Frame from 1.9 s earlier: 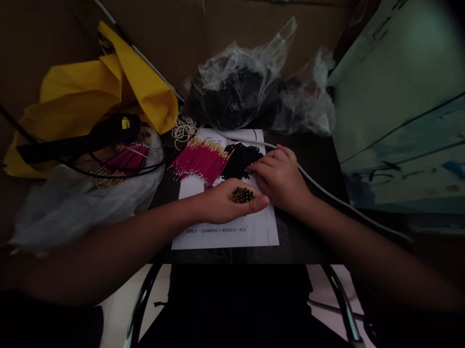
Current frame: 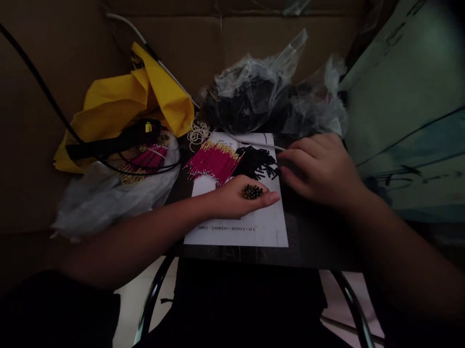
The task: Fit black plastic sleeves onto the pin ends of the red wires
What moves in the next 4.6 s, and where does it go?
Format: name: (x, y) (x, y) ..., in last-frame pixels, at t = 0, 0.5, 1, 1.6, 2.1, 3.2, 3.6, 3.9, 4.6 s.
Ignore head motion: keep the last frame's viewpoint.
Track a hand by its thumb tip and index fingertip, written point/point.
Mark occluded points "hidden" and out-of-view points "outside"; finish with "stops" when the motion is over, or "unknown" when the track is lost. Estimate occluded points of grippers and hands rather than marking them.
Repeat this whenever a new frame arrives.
bundle of red wires with gold pins: (251, 192) (251, 191) (252, 193) (254, 194) (255, 205) (253, 193) (253, 188) (251, 183) (238, 165)
left hand: (281, 203)/(251, 205) (279, 201)/(250, 203) (281, 204)/(251, 204) (281, 205)/(252, 205) (280, 213)/(252, 212) (267, 187)/(262, 184) (264, 185)/(263, 177) (268, 183)/(265, 185) (263, 162)/(254, 178)
right hand: (288, 169)/(282, 159) (295, 172)/(284, 169) (286, 178)/(278, 176) (279, 181)/(270, 181) (274, 185)/(272, 186) (274, 182)/(267, 180) (275, 179)/(267, 173) (275, 184)/(269, 175) (249, 211)/(246, 187)

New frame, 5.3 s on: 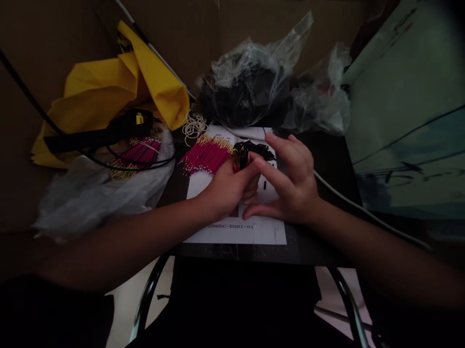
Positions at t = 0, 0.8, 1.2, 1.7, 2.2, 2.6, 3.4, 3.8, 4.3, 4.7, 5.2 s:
bundle of red wires with gold pins: (239, 160) (256, 191) (257, 192) (258, 191) (257, 190) (256, 189) (255, 187) (256, 187) (256, 187) (257, 187) (258, 192)
small black plastic sleeve: hidden (272, 176) (271, 192) (271, 193) (270, 194) (267, 193) (264, 190) (264, 191) (266, 191) (267, 192) (266, 196)
left hand: (265, 156)/(257, 170) (253, 192)/(267, 176) (251, 194)/(268, 178) (254, 194)/(268, 179) (254, 192)/(267, 178) (250, 190)/(262, 176) (249, 188)/(256, 176) (251, 187)/(257, 176) (248, 188)/(258, 176) (250, 191)/(261, 180) (254, 194)/(260, 181)
right hand: (249, 211)/(256, 163) (278, 179)/(277, 178) (274, 195)/(274, 192) (271, 196)/(272, 193) (270, 197)/(269, 192) (272, 200)/(271, 193) (271, 196)/(269, 191) (272, 197)/(270, 193) (268, 199)/(271, 191) (266, 204)/(273, 195) (264, 208)/(273, 197)

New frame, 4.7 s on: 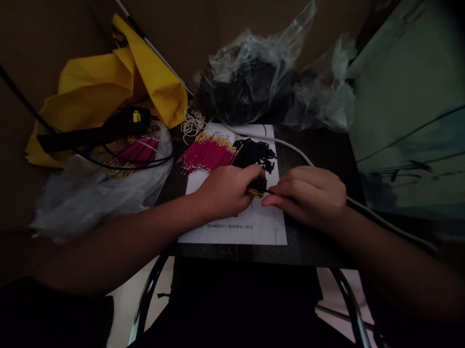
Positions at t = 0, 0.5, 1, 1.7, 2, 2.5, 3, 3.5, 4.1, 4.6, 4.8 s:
bundle of red wires with gold pins: (256, 187) (258, 191) (258, 195) (255, 194) stops
small black plastic sleeve: hidden hidden hidden hidden hidden (266, 181) (266, 184) (267, 194) (271, 217) stops
left hand: (249, 191)/(261, 180) (254, 193)/(260, 180) (255, 193)/(255, 180) (255, 191)/(250, 187) (255, 195)/(246, 195) (274, 193)/(246, 202) (278, 198)/(245, 204) (269, 192)/(248, 200) (256, 191)/(247, 195) stops
right hand: (266, 204)/(273, 195) (264, 208)/(273, 197) (263, 205)/(267, 182) (267, 194)/(262, 163) (265, 196)/(260, 167) (282, 177)/(274, 174) (271, 184)/(268, 184) (283, 175)/(281, 177) (277, 215)/(275, 217) (276, 220)/(278, 224) (276, 219)/(276, 222)

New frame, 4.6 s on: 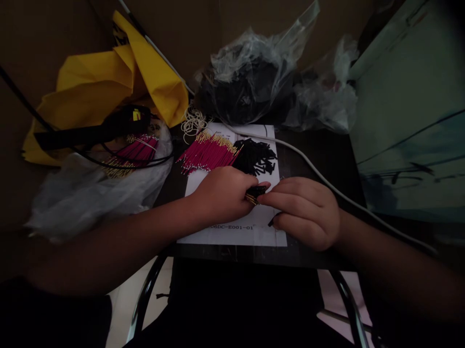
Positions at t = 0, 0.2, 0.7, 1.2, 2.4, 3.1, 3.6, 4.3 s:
small black plastic sleeve: (271, 222) (271, 221) (271, 220) (280, 179) (275, 200) (270, 197) stops
left hand: (259, 194)/(249, 199) (258, 194)/(247, 199) (260, 192)/(247, 198) (275, 188)/(259, 193) (251, 194)/(260, 186) (253, 193)/(260, 184) stops
right hand: (277, 222)/(279, 226) (277, 221)/(277, 224) (276, 219)/(274, 220) (287, 180)/(283, 185) (280, 203)/(279, 204) (275, 200)/(274, 200) (273, 201)/(276, 202) (274, 200)/(277, 203)

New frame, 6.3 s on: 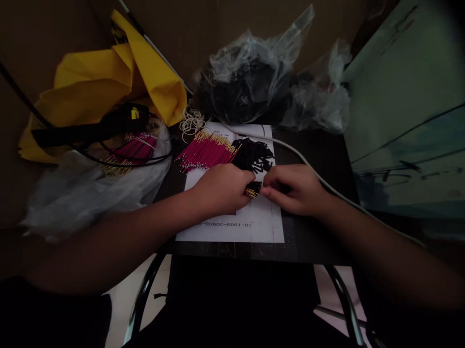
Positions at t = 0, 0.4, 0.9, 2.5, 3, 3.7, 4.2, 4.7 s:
bundle of red wires with gold pins: (251, 189) (251, 186) (252, 188) (254, 182) (257, 199) (253, 195) (253, 196) (253, 192)
left hand: (250, 192)/(245, 190) (254, 190)/(245, 194) (254, 191)/(245, 193) (283, 193)/(280, 205) (272, 205)/(260, 211) (258, 188)/(250, 188) (251, 195)/(252, 187) (251, 191)/(248, 188)
right hand: (263, 194)/(266, 189) (274, 200)/(262, 192) (273, 201)/(262, 193) (252, 212)/(248, 201) (269, 250)/(269, 209) (264, 201)/(254, 171) (263, 204)/(250, 177) (267, 200)/(271, 188)

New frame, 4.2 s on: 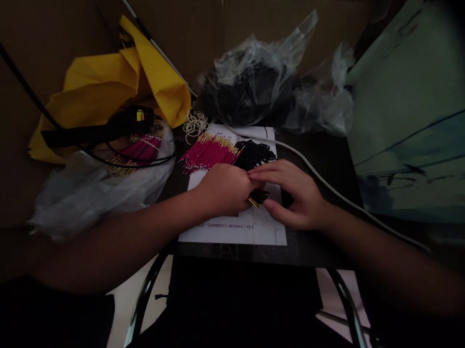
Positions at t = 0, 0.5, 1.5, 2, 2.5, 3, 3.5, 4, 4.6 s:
bundle of red wires with gold pins: (256, 197) (255, 193) (254, 192) (254, 186) (254, 186) (255, 185) (255, 183) (253, 180) (256, 186)
left hand: (254, 197)/(254, 188) (254, 192)/(251, 189) (257, 190)/(247, 190) (256, 186)/(249, 193) unknown
right hand: (266, 205)/(254, 179) (270, 202)/(275, 190) (285, 292)/(280, 237) (277, 170)/(270, 167) (272, 168)/(270, 168) (271, 166)/(270, 167) (271, 170)/(266, 171) (272, 176)/(266, 175) (271, 176)/(267, 174)

